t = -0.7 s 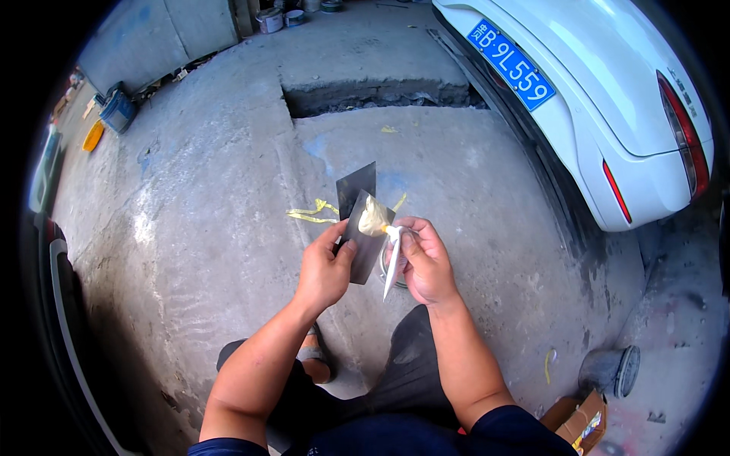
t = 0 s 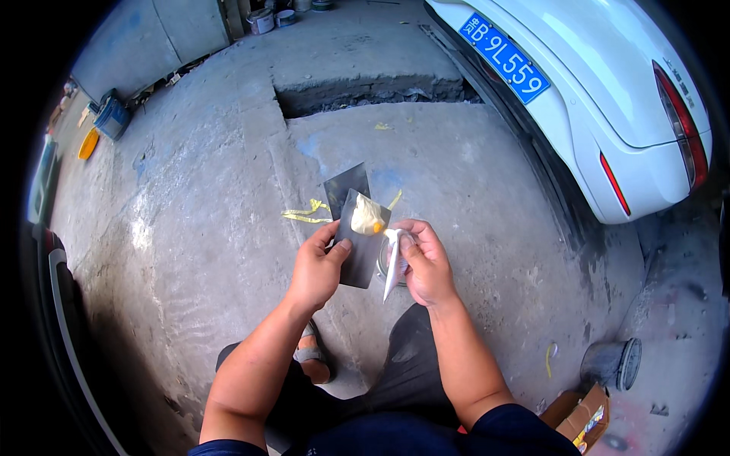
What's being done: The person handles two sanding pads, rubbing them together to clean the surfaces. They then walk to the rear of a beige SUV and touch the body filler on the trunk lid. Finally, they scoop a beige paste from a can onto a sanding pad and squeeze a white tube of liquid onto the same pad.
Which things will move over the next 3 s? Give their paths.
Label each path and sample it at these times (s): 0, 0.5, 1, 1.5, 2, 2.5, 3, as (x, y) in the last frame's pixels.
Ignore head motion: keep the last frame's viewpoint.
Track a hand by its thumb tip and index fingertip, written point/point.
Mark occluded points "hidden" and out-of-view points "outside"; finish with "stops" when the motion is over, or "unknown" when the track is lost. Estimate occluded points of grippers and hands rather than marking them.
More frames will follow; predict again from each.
metal scraper with beige paste: (364, 238) (365, 238) (358, 242) (331, 240) (280, 345) hidden hidden
plain dark metal scraper: (347, 192) (350, 190) (345, 190) (315, 188) (263, 214) hidden hidden
white squeeze tube: (392, 263) (392, 260) (433, 259) (401, 262) (399, 294) (392, 393) (392, 393)
left hand: (347, 241)/(349, 221) (350, 242)/(351, 221) (345, 244)/(350, 225) (318, 245)/(322, 224) (234, 368)/(255, 298) unknown
right hand: (402, 237)/(395, 226) (403, 233)/(396, 222) (443, 233)/(441, 217) (406, 250)/(411, 247) (384, 260)/(372, 249) unknown

